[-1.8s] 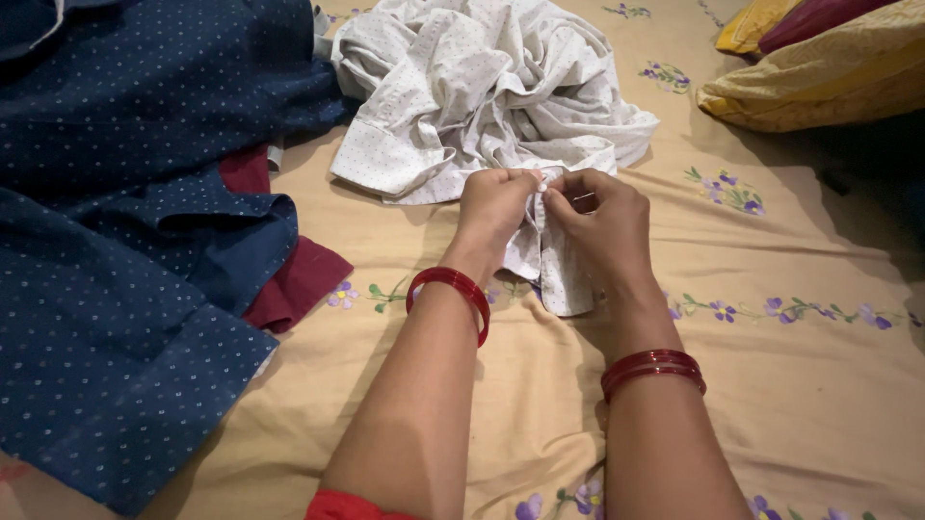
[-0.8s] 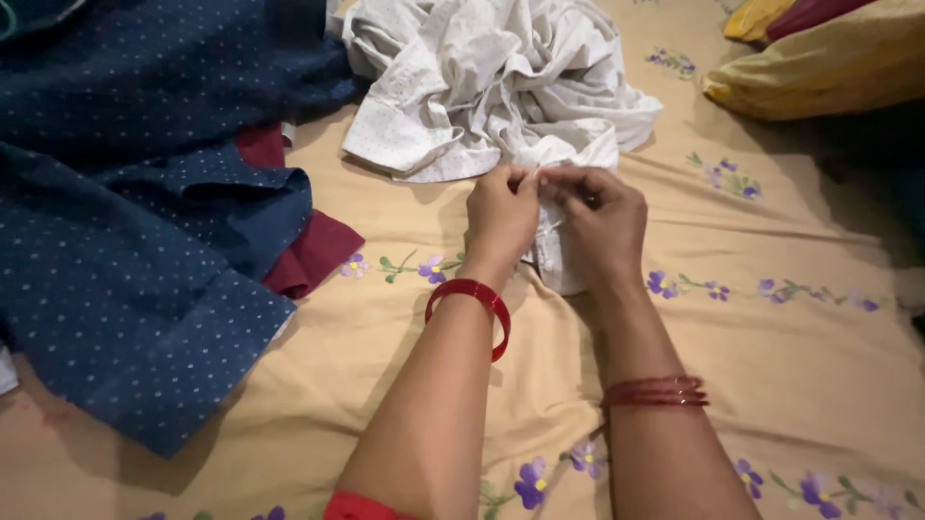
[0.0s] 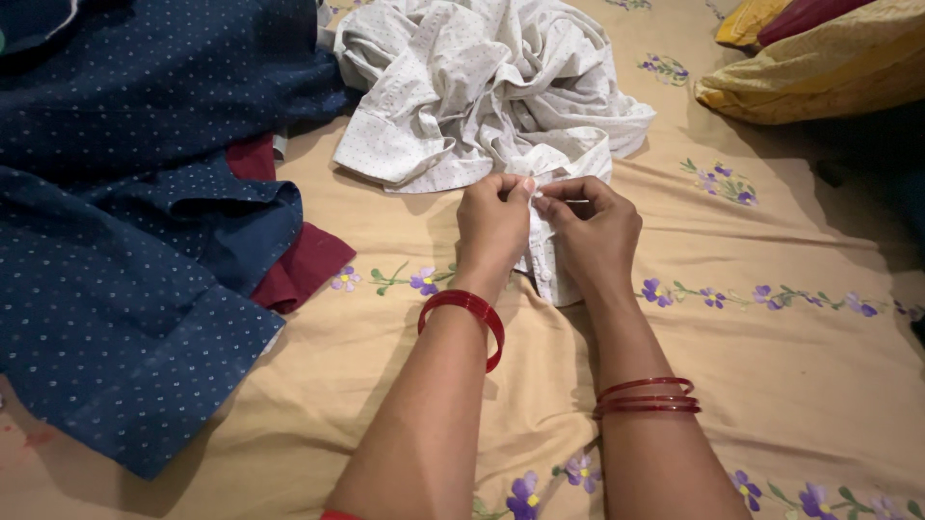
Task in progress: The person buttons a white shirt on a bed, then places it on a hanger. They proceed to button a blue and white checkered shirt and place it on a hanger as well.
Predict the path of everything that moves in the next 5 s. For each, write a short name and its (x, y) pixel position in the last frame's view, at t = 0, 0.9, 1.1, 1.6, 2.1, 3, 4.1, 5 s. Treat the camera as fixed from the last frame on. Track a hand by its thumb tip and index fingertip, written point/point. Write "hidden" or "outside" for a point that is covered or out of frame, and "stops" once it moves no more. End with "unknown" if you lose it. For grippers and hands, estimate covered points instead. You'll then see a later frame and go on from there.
left hand: (528, 179)/(524, 187) (536, 192)/(530, 196) (536, 191)/(527, 193) (527, 188)/(523, 192) (533, 179)/(531, 183) (537, 201)/(531, 198) (551, 210)/(539, 213) (538, 196)/(534, 207)
right hand: (541, 199)/(550, 195) (541, 199)/(549, 194) (535, 200)/(546, 194) (535, 196)/(542, 190) (539, 193)/(545, 184) (541, 208)/(552, 193) (551, 212)/(563, 209) (546, 217)/(564, 200)

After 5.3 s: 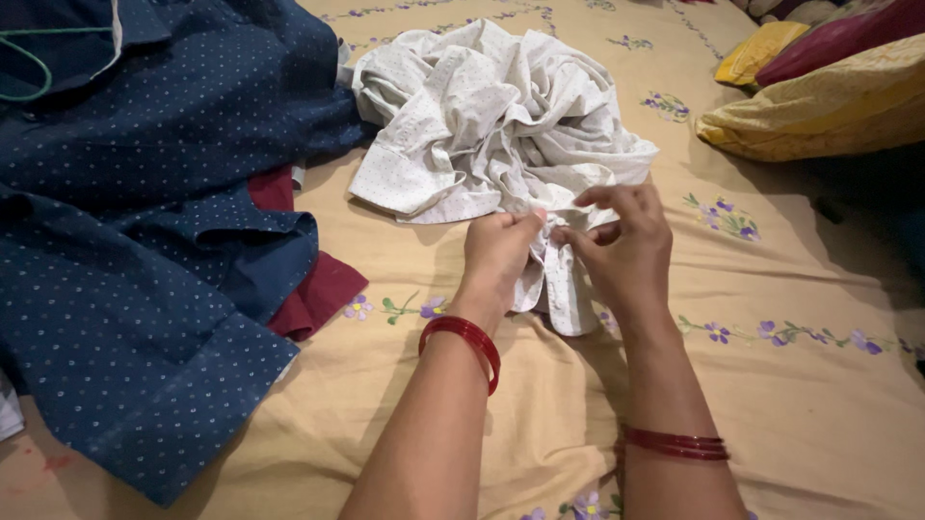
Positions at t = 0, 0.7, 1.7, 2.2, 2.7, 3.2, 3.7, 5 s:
left hand: (542, 213)/(544, 232) (548, 207)/(541, 216) (548, 222)/(544, 246) (564, 240)/(563, 242) (560, 227)/(553, 226) (553, 230)/(546, 228) (552, 221)/(544, 223) (549, 222)/(545, 217)
right hand: (558, 234)/(582, 205) (567, 224)/(570, 209) (562, 237)/(562, 221) (569, 244)/(579, 226) (566, 236)/(569, 234) (561, 232)/(566, 232) (563, 226)/(567, 222) (559, 226)/(561, 218)

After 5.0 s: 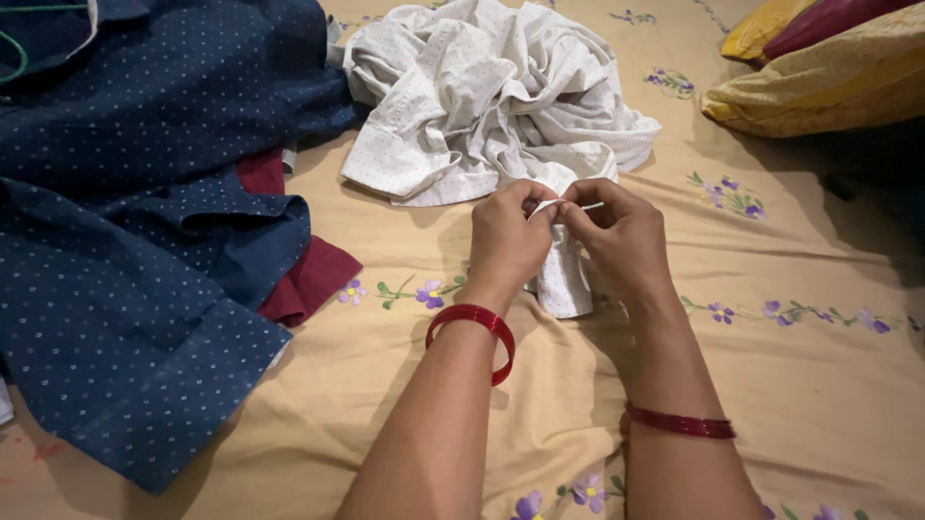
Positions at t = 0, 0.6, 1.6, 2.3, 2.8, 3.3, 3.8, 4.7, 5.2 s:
white dotted shirt: (500, 113) (499, 112) (490, 104) (512, 129) (502, 110) (503, 110) (509, 111) stops
left hand: (553, 205)/(549, 200) (551, 203)/(544, 189) (522, 230)/(521, 201) (512, 199)/(503, 192) (508, 204)/(500, 201) (514, 212)/(505, 203) (513, 202)/(513, 206) (501, 192)/(510, 209) (509, 200)/(520, 207)
right hand: (564, 209)/(566, 202) (596, 194)/(606, 194) (530, 232)/(524, 219) (523, 231)/(518, 231) (527, 223)/(528, 218) (529, 223)/(526, 217) (537, 220)/(536, 212) (530, 224)/(527, 217) (534, 214)/(529, 207)

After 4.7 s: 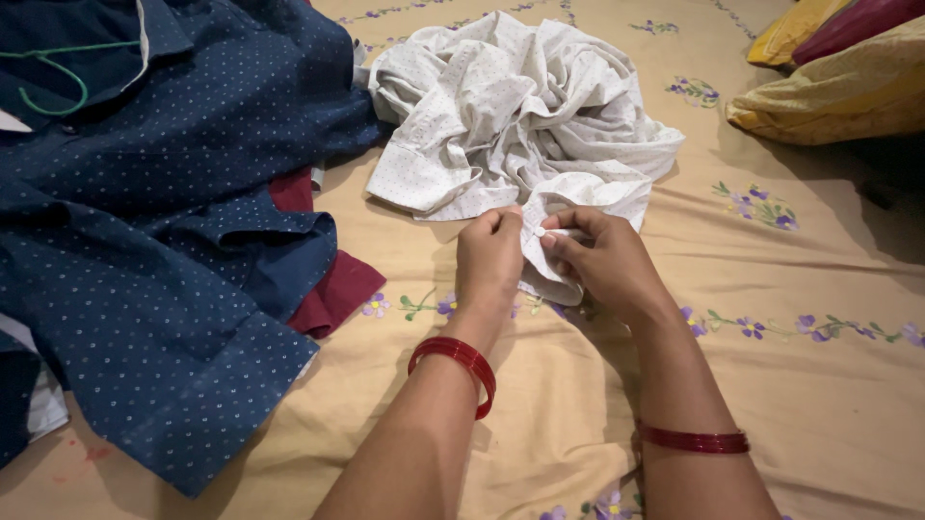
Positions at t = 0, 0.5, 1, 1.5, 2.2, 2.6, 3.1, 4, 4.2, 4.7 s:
left hand: (517, 208)/(526, 224) (525, 216)/(536, 222) (538, 230)/(527, 243) (526, 214)/(527, 228) (529, 218)/(533, 221) (542, 216)/(536, 213) (540, 223)/(538, 217) (539, 224)/(535, 219) (545, 232)/(542, 223) (555, 242)/(545, 236)
right hand: (546, 238)/(543, 231) (550, 229)/(545, 222) (554, 245)/(555, 241) (552, 253)/(546, 244) (553, 234)/(552, 221) (556, 229)/(562, 214) (555, 232)/(564, 218) (549, 235)/(562, 220) (556, 236)/(563, 196) (557, 245)/(563, 230)

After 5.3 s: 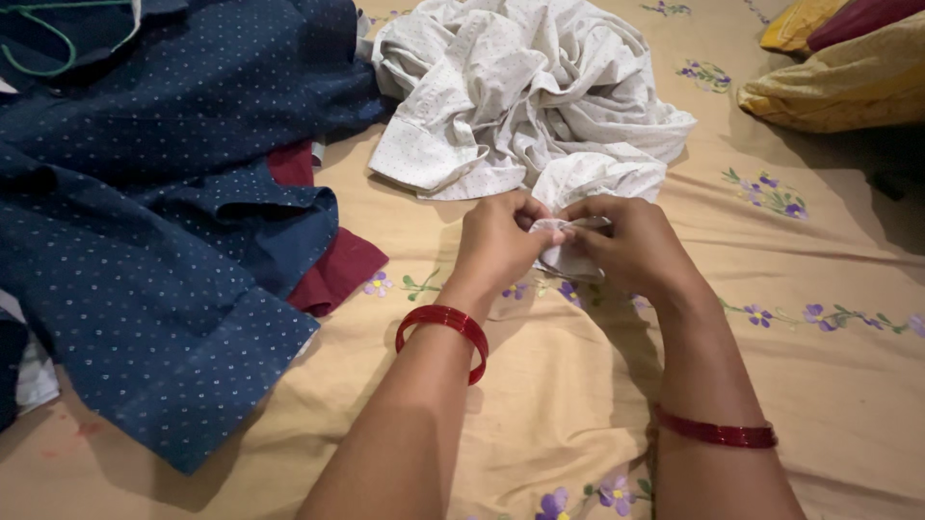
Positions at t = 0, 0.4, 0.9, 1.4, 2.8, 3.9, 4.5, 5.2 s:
white dotted shirt: (529, 108) (529, 108) (531, 106) (531, 105) (532, 113) (535, 119) (530, 128) (532, 133)
left hand: (558, 233)/(547, 223) (550, 222)/(543, 213) (551, 213)/(542, 206) (547, 208)/(543, 199) (520, 209)/(538, 183) (503, 202)/(479, 166) (572, 183)/(575, 207) (555, 218)/(577, 206)
right hand: (565, 236)/(567, 222) (564, 223)/(554, 222) (561, 219)/(560, 217) (558, 215)/(559, 206) (643, 199)/(645, 165) (612, 211)/(619, 182) (616, 203)/(591, 179) (629, 216)/(632, 177)

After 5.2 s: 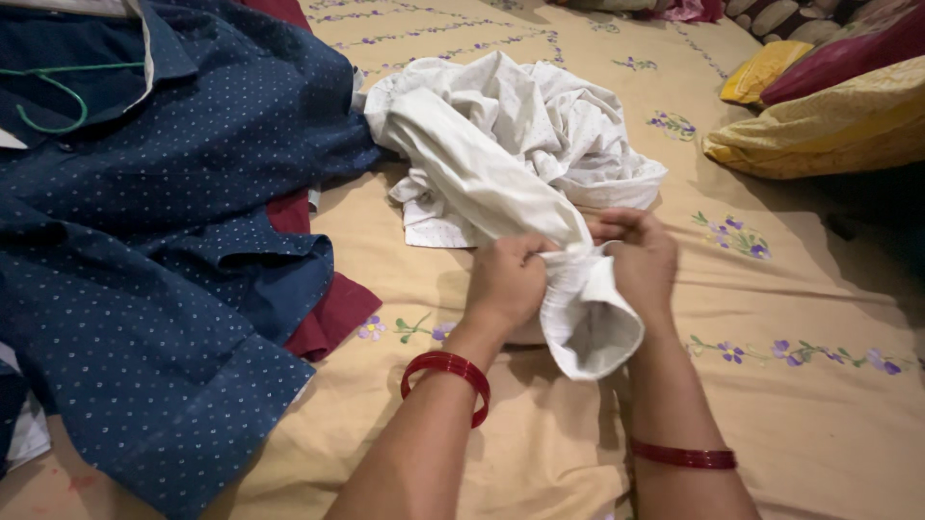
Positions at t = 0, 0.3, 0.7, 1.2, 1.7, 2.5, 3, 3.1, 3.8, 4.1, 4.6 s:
white dotted shirt: (513, 173) (518, 181) (522, 170) (544, 195) (562, 209) (589, 270) (557, 263) (560, 248) (585, 266) (592, 276) (686, 299)
left hand: (537, 256)/(557, 244) (566, 301)/(582, 302) (517, 213)/(432, 172) (545, 245)/(579, 220) (527, 215)/(537, 216) (522, 252)/(539, 238) (486, 210)/(408, 171) (495, 210)/(434, 158) (459, 158)/(481, 162) (423, 178)/(463, 171) (316, 52)/(343, 74)
right hand: (607, 251)/(609, 214) (635, 216)/(622, 189) (550, 252)/(537, 236) (651, 194)/(632, 191) (652, 222)/(652, 204) (674, 204)/(688, 182) (635, 226)/(634, 225) (644, 221)/(641, 225) (796, 193)/(724, 154) (737, 216)/(681, 193) outside

